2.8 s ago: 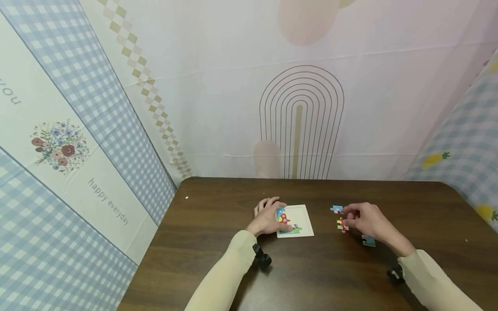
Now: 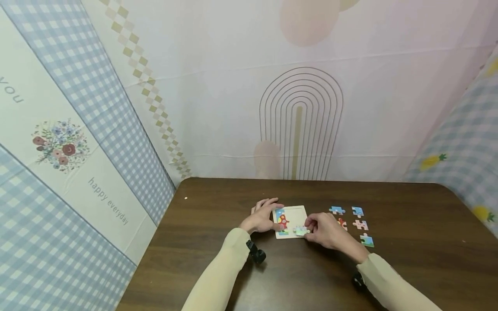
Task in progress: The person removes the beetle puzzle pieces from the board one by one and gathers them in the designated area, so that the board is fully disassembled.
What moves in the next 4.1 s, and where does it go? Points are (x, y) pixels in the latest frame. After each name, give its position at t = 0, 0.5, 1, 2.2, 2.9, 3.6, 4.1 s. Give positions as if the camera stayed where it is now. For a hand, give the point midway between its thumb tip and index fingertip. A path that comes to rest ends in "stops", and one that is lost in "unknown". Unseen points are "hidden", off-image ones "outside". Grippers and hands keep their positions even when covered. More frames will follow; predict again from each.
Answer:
green edge puzzle piece: (301, 231) (324, 237) (342, 240) stops
right hand: (306, 233) (330, 240) (347, 243) (347, 225) (295, 217) (285, 218) (284, 215)

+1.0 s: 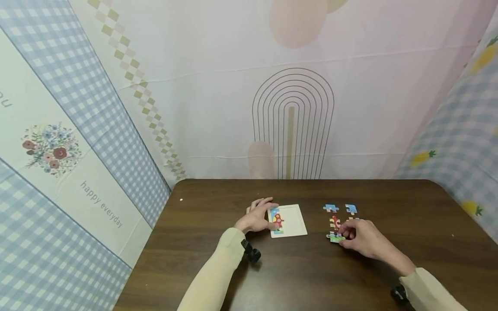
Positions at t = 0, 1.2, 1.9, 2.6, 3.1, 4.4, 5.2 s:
blue corner puzzle piece: (275, 211) (275, 211) (275, 211) (274, 211) (274, 211) (301, 208) (313, 207)
right hand: (341, 240) (340, 222) (290, 216) (280, 217) (279, 214) (304, 209) (317, 208)

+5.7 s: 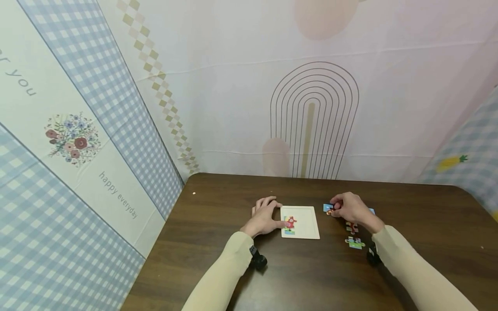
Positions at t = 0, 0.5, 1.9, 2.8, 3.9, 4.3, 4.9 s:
red and yellow edge puzzle piece: (290, 220) (290, 220) (291, 220) (291, 220) (296, 220) (317, 222) (331, 223)
right hand: (332, 210) (305, 217) (295, 220) (295, 219) (302, 221) (321, 224) (337, 225)

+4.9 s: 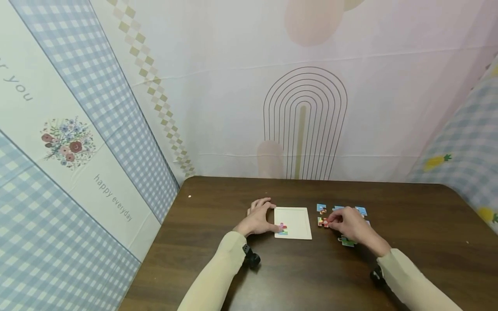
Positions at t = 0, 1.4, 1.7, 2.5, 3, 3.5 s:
right hand: (330, 225) (291, 233) (286, 233) stops

